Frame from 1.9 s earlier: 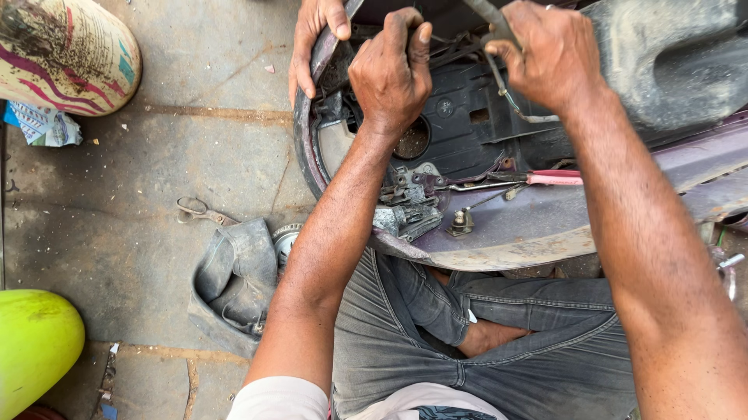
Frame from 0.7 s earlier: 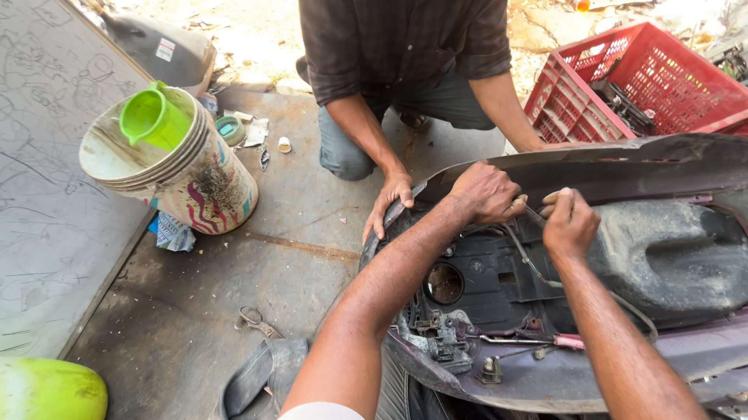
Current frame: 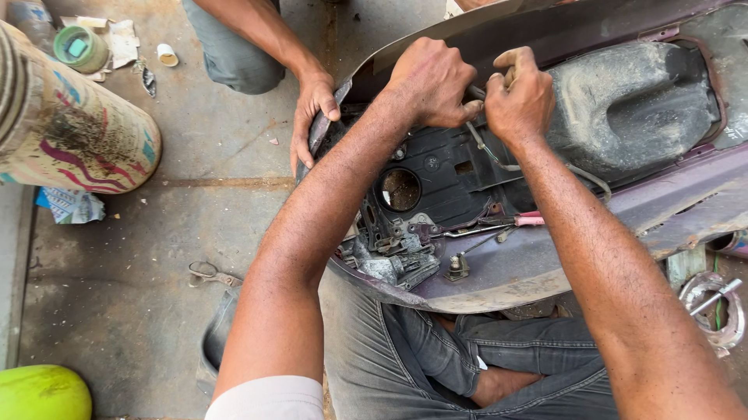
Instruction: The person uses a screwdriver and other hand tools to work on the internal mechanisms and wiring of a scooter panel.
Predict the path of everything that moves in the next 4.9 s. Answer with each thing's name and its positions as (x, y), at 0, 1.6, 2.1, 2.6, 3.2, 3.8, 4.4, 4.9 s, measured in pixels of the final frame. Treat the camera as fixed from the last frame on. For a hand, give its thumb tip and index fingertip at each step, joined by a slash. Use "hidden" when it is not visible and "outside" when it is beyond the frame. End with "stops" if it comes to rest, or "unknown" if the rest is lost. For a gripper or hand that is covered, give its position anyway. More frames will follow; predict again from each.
metal T-handle socket wrench: (478, 93) (493, 81) (483, 86) (475, 89) (474, 87) (470, 105) (470, 84) (480, 95)
left hand: (479, 106)/(444, 91) (455, 108)/(451, 100) (472, 103)/(471, 101) (463, 138)/(460, 105) (455, 121)/(456, 112) (455, 142)/(470, 115) (468, 118)/(473, 110) (464, 120)/(461, 106)
right hand: (501, 74)/(503, 65) (478, 62)/(493, 78) unknown

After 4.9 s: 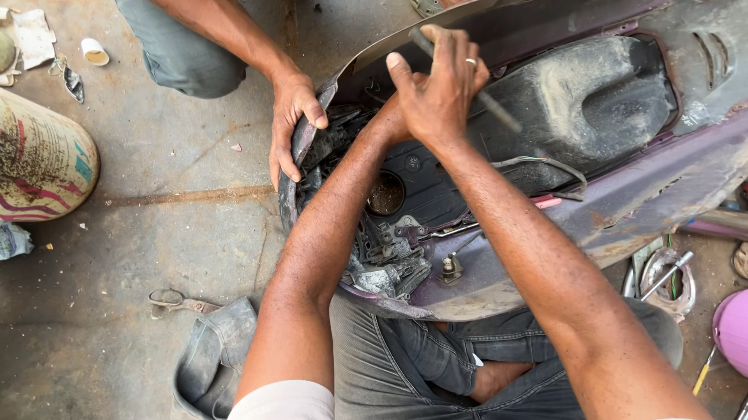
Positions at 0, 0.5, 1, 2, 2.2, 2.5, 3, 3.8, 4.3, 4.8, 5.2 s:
metal T-handle socket wrench: (467, 84) (464, 79) (455, 63) (454, 93) (433, 90) (448, 81) (451, 88) (450, 91) (457, 88) (446, 83) (446, 78)
right hand: (390, 58)/(429, 31) (426, 121)/(459, 134) (409, 57)/(450, 42) (455, 51)/(449, 50) (420, 113)/(424, 104) (473, 110)/(497, 110) (425, 122)/(435, 111) (460, 84)/(469, 79) (450, 92)/(464, 70) (446, 84)/(440, 67) (473, 97)/(494, 90)

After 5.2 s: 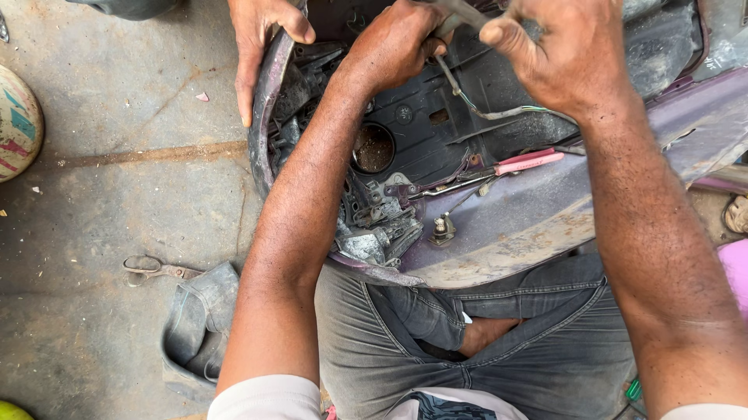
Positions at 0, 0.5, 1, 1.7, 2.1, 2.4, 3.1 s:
metal T-handle socket wrench: (453, 19) (462, 27) (467, 38) (449, 11) (450, 14) (450, 16) (451, 22)
left hand: (445, 50)/(454, 26) (447, 56)/(446, 18) (443, 58)/(444, 56) (454, 22)/(448, 10) (444, 12)/(438, 4) (442, 13)/(429, 5) (440, 53)/(437, 34)
right hand: (491, 49)/(513, 37) (508, 18)/outside outside (455, 122)/(451, 120) (372, 97)/(380, 88) (390, 111)/(392, 99) (489, 21)/(463, 6)

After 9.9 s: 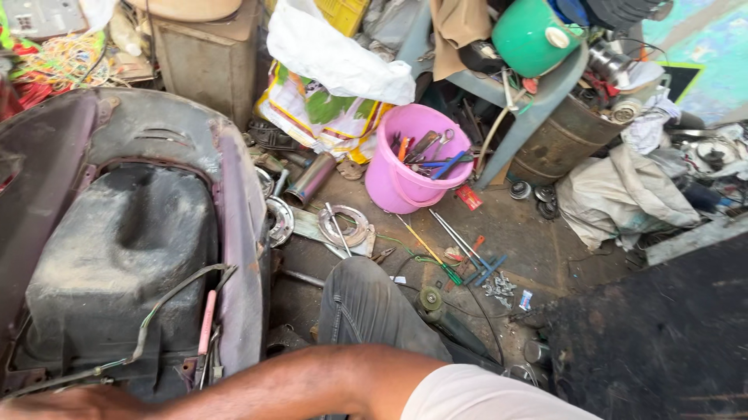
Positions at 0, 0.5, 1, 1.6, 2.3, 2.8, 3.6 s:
right hand: outside/(13, 412) (20, 372)/(5, 360) outside outside outside (50, 347)/(26, 326) outside

